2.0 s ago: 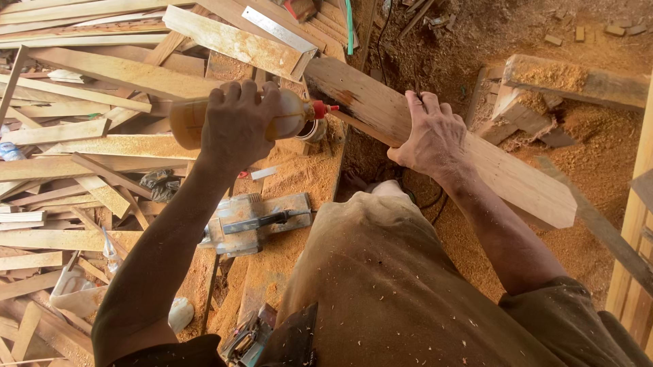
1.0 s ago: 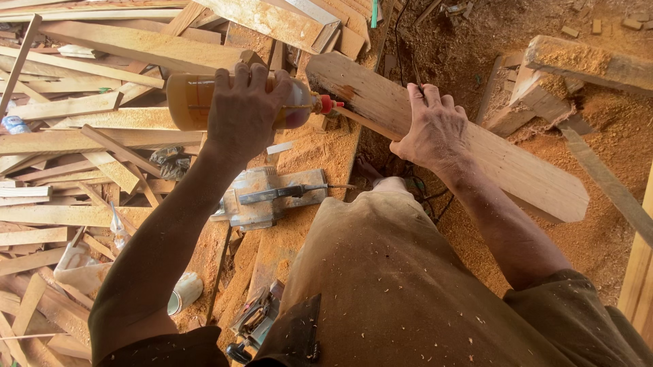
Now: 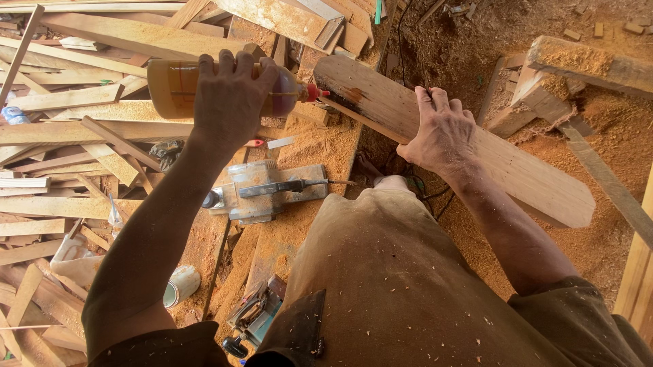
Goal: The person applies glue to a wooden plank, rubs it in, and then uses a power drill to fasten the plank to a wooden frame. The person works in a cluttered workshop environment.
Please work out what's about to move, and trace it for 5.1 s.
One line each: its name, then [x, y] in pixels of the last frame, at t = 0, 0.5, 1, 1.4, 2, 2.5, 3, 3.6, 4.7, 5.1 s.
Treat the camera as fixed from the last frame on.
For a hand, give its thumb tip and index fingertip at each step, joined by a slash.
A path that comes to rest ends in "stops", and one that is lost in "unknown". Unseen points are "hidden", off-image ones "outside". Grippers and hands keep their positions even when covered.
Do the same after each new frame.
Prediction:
glue bottle with red nozzle: [230, 90] [242, 95] [230, 91] [225, 95] [226, 188] [265, 242] [267, 227] stops
wooden plank with clipped corners: [453, 141] [451, 143] [457, 144] [458, 142] [393, 121] [353, 156] [349, 185] [380, 196] [385, 182] [387, 178]
left hand: [258, 114]/[265, 64] [269, 107]/[283, 71] [258, 98]/[267, 61] [251, 110]/[258, 65] [247, 191]/[201, 175] [278, 235]/[244, 239] [282, 205]/[283, 187] [335, 159]/[343, 146] [393, 97]/[392, 90] [336, 154]/[335, 149]
right hand: [403, 151]/[424, 86] [403, 153]/[423, 88] [407, 154]/[427, 90] [412, 154]/[429, 89] [387, 150]/[382, 88] [353, 180]/[330, 124] [350, 212]/[328, 155] [370, 217]/[357, 160] [424, 176]/[410, 117] [388, 199]/[371, 147]

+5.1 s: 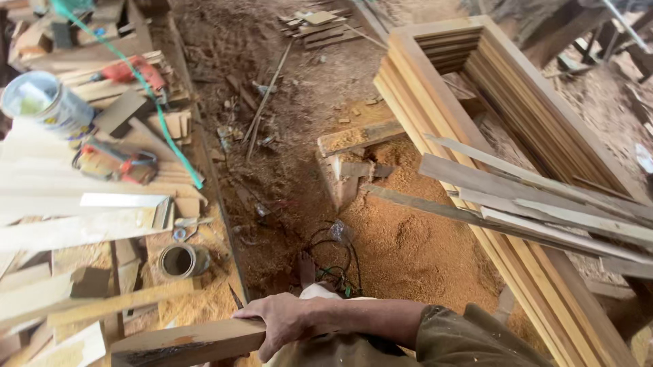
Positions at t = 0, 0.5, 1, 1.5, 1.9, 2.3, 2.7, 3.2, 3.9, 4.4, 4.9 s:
wooden plank with clipped corners: [260, 334] [256, 305] [256, 298] [242, 276] [224, 278] [224, 282] [231, 281] [231, 281] [255, 296] [285, 233] [320, 126]
thin wood sliver: [237, 299] hidden hidden hidden hidden hidden hidden hidden hidden [269, 201] [286, 128]
right hand: [267, 356]/[235, 316] [254, 330]/[231, 290] [250, 322]/[228, 283] [241, 297]/[240, 275] [235, 297]/[233, 279] [233, 302]/[232, 284] [238, 300]/[236, 282] [240, 299]/[239, 285] [244, 321]/[223, 282] [274, 247]/[261, 215] [317, 130]/[307, 112]

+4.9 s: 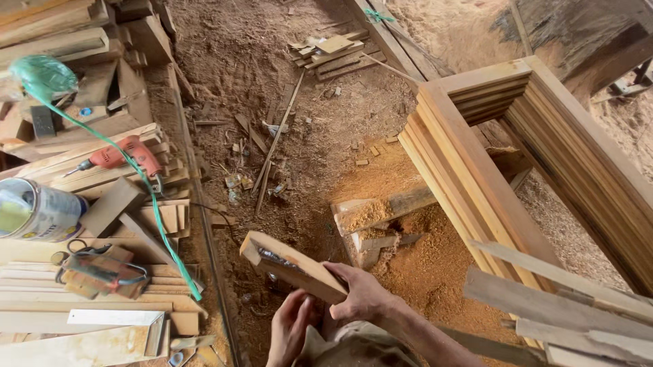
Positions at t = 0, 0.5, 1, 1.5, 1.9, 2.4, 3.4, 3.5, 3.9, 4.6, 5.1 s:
wooden plank with clipped corners: [342, 296] [360, 238] [314, 132] [350, 61] [393, 24] outside outside outside outside outside outside
thin wood sliver: [296, 295] [310, 196] [320, 129] [290, 22] outside outside outside outside outside outside outside
left hand: [306, 305]/[309, 296] [334, 224]/[344, 231] [306, 148]/[310, 151] [280, 28]/[282, 30] outside outside outside outside outside outside outside
right hand: [338, 314]/[324, 263] [357, 245]/[343, 210] [306, 134]/[301, 119] [338, 62]/[352, 52] [379, 22]/[390, 20] outside outside outside outside outside outside

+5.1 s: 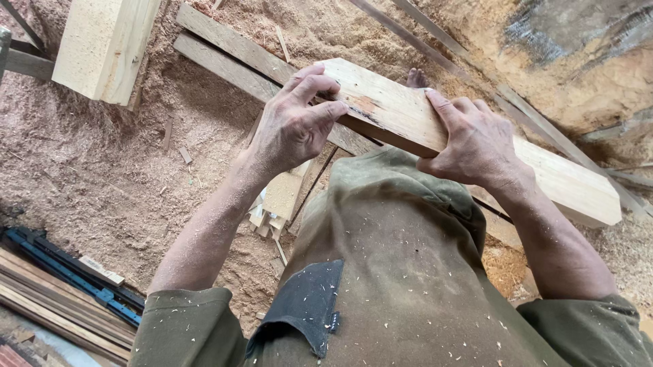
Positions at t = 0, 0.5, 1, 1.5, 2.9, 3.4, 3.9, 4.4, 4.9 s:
wooden plank with clipped corners: [461, 143] outside outside outside outside outside outside outside outside
left hand: [339, 112]/[344, 110] outside outside outside outside outside outside outside outside
right hand: [420, 166]/[435, 88] outside outside outside outside outside outside outside outside

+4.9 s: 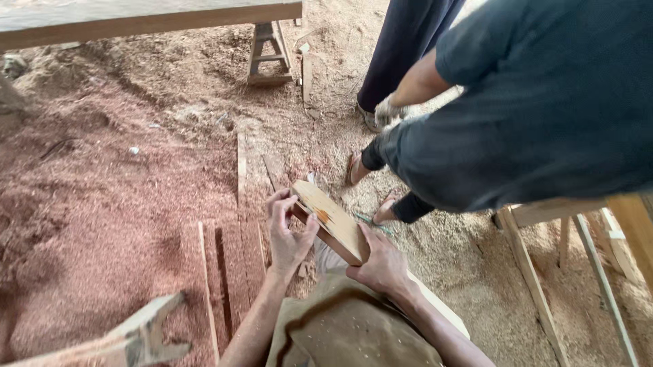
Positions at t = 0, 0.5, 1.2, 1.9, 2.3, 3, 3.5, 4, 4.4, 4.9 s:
wooden plank with clipped corners: [375, 260] [368, 134] [322, 42] [370, 42] [395, 41] [442, 9] outside outside outside outside
left hand: [311, 214]/[296, 200] [318, 85]/[307, 67] outside outside outside outside outside outside outside outside
right hand: [348, 269]/[364, 219] [341, 139]/[362, 113] [294, 34]/[335, 30] [347, 37]/[382, 38] [379, 42]/[411, 51] [420, 19]/[449, 31] outside outside outside/[470, 6] outside

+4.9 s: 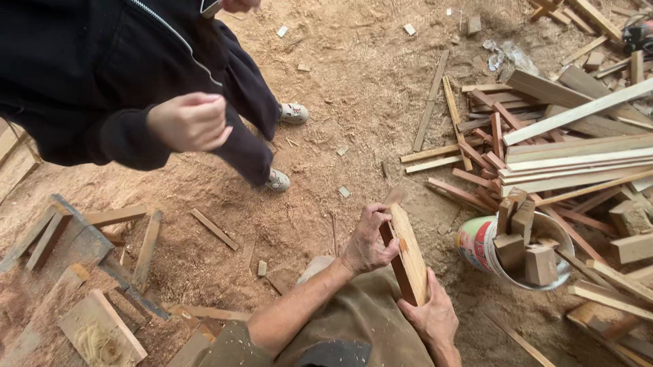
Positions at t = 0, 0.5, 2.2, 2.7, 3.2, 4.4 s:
wooden plank with clipped corners: [421, 296] [427, 290] [422, 254] [429, 245] [431, 253] [446, 263]
left hand: [396, 242]/[391, 217] [399, 239]/[393, 219] [396, 222]/[395, 206] [390, 194]/[409, 195] [375, 200]/[390, 187] [418, 218]/[421, 200]
right hand: [401, 307]/[431, 270] [404, 304]/[435, 271] [401, 268]/[428, 242] [402, 266]/[430, 241] [404, 261]/[435, 236] [415, 270]/[448, 245]

